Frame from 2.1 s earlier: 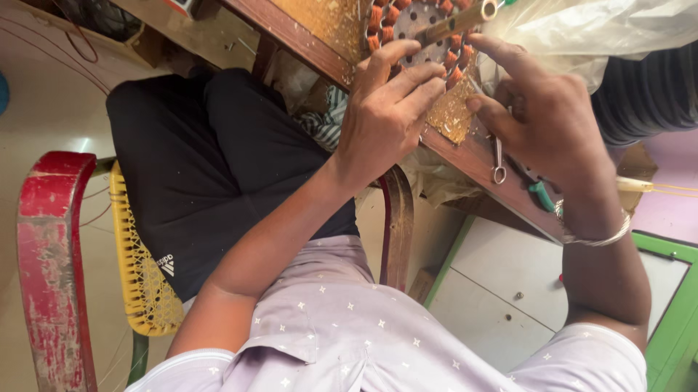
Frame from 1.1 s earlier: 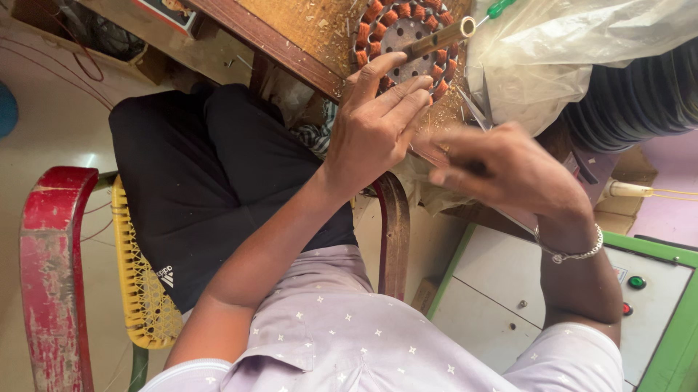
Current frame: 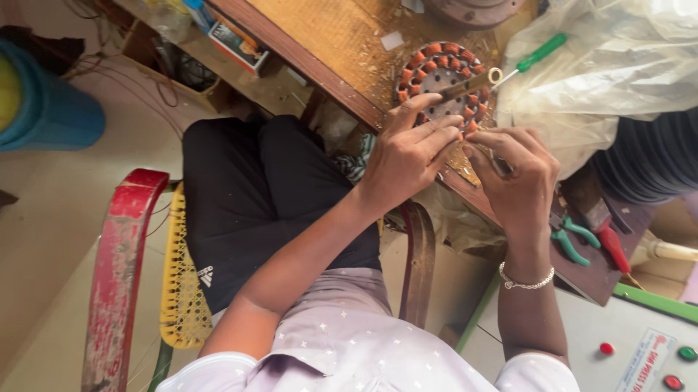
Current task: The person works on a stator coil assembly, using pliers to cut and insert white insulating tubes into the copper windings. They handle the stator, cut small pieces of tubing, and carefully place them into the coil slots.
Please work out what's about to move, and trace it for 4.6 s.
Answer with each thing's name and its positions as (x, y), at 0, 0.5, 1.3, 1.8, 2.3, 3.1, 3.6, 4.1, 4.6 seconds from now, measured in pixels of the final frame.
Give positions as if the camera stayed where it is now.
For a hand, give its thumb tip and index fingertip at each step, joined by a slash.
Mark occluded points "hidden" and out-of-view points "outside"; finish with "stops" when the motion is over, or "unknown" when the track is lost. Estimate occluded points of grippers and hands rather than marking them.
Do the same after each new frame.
long white insulating tube: hidden hidden (571, 197) (541, 207) hidden hidden (625, 210) (624, 142) (623, 50)
right hand: (470, 149)/(476, 131) (515, 146)/(514, 144) (593, 199)/(586, 205) (543, 209)/(538, 211) (470, 217)/(451, 214) (576, 177)/(577, 160) outside (658, 69)/(642, 86) (596, 68)/(605, 74)

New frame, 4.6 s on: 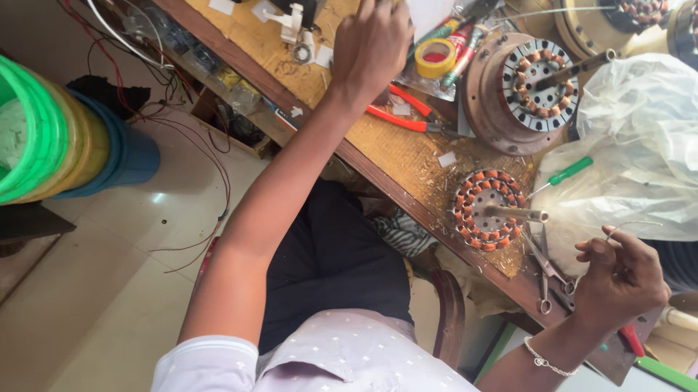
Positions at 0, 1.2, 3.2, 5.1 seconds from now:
long white insulating tube: (624, 228) hidden (603, 329) (509, 276)
white paper sheet: (429, 14) (430, 80) (385, 109) (385, 109)
left hand: (412, 26)/(397, 18) (439, 124)/(422, 103) unknown
right hand: (602, 238)/(610, 240) (522, 141)/(528, 138) (648, 307)/(629, 300) (482, 290)/(481, 285)

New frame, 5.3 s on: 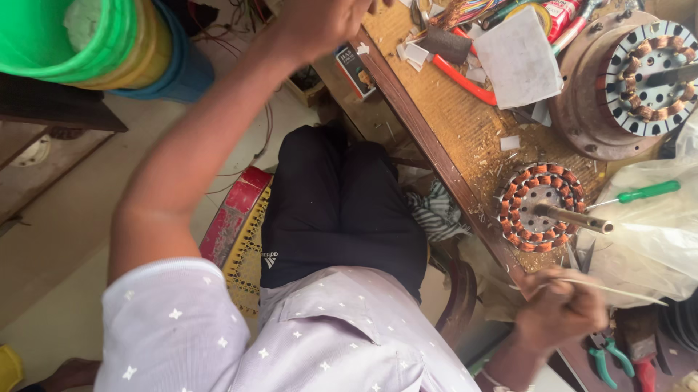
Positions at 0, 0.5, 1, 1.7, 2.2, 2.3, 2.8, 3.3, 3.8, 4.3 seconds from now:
long white insulating tube: (598, 287) (572, 136) outside (480, 6) (448, 37) (450, 36) (468, 21) (488, 5) outside hidden
short white tube piece: hidden (359, 181) (320, 159) (335, 166) (331, 168) stops
white paper sheet: (518, 59) (518, 59) (518, 59) (454, 51) (446, 113) stops
green-handled cutters with worn grips: (569, 30) (569, 30) (569, 30) (569, 30) (569, 30) (569, 30) (569, 30) (569, 30) (569, 30) outside
left hand: outside/(367, 9) (356, 180)/(360, 182) (318, 155)/(328, 163) (329, 162)/(337, 170) stops
right hand: (565, 276)/(550, 272) (466, 14)/outside (452, 1)/outside (485, 10)/outside (474, 47)/(460, 31) (470, 42)/(456, 29) outside outside outside (520, 19)/(519, 4)

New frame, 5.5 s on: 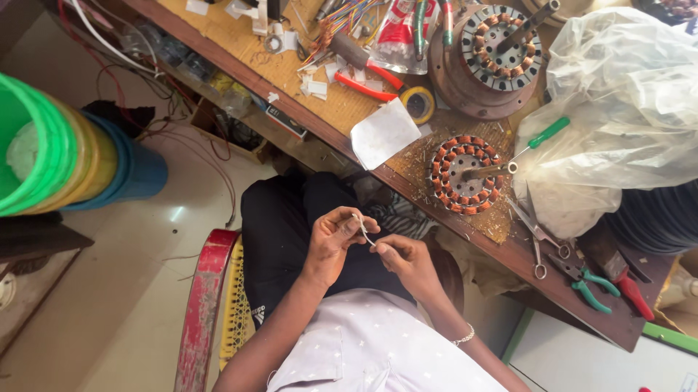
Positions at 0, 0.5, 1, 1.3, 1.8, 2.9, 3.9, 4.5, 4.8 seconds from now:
long white insulating tube: (369, 240) (398, 275) (408, 258) (415, 252) (396, 239) (412, 238) (405, 247) (409, 223) (402, 252)
short white tube piece: (357, 218) (378, 232) (390, 227) (392, 229) (393, 228) hidden hidden hidden hidden
left hand: (356, 222)/(362, 218) (377, 232)/(381, 232) (384, 230)/(393, 225) (386, 230)/(392, 225) (388, 230)/(395, 227) (389, 96)/(378, 95) (391, 109)/(387, 103) (404, 225)/(407, 215) (396, 222)/(395, 196)
right hand: (378, 247)/(374, 253) (396, 251)/(381, 254) (409, 243)/(395, 250) (416, 241)/(400, 244) (395, 241)/(396, 242) (416, 243)/(414, 241) (411, 249)/(408, 247) (412, 228)/(409, 230) (413, 259)/(411, 257)

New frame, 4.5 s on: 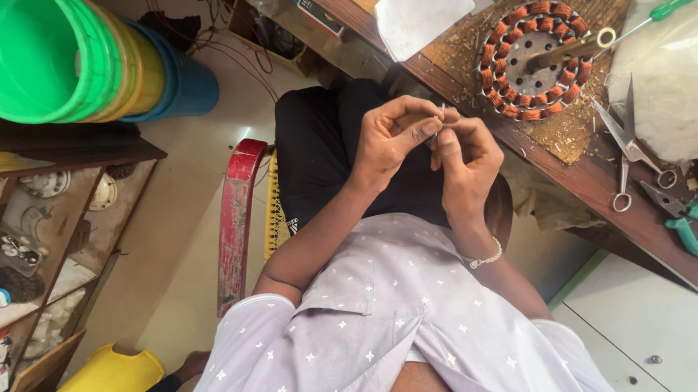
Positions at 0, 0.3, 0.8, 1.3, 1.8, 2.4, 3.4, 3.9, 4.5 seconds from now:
long white insulating tube: (442, 122) (432, 161) (439, 169) (444, 169) (452, 161) (447, 179) (444, 192) (496, 206) (482, 174)
left hand: (434, 124)/(438, 110) (420, 119)/(419, 83) (406, 124)/(413, 115) (427, 127)/(435, 119) (443, 135)/(456, 110) (443, 152)/(457, 139) (449, 166)/(451, 133) (503, 183)/(509, 148) (485, 177)/(487, 143)
right hand: (445, 128)/(442, 132) (448, 170)/(446, 169) (513, 158)/(483, 177) (480, 154)/(458, 153) (456, 141)/(449, 143) (446, 160)/(442, 153) (451, 170)/(444, 169) (499, 183)/(492, 174) (486, 185)/(481, 177)

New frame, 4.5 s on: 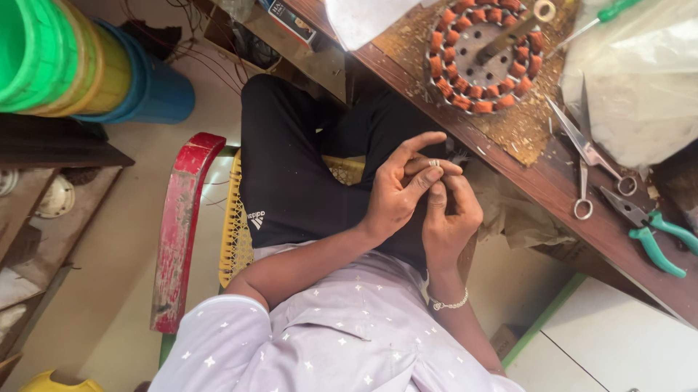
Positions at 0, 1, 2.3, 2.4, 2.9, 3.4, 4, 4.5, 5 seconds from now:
long white insulating tube: (434, 170) (405, 158) (414, 160) (413, 163) (410, 187) (411, 200) (412, 161) (424, 186) (465, 193)
left hand: (436, 172)/(439, 139) (399, 156)/(411, 142) (413, 162)/(425, 147) (414, 166)/(422, 148) (409, 162)/(408, 132) (414, 166)/(422, 154) (414, 161)/(422, 146) (415, 190)/(425, 171) (424, 190)/(427, 190)
right hand: (438, 181)/(434, 174) (407, 167)/(408, 171) (414, 171)/(413, 173) (415, 172)/(413, 174) (416, 171)/(412, 169) (417, 175)/(414, 173) (414, 170)/(413, 172) (424, 191)/(432, 186) (602, 228)/(623, 221)

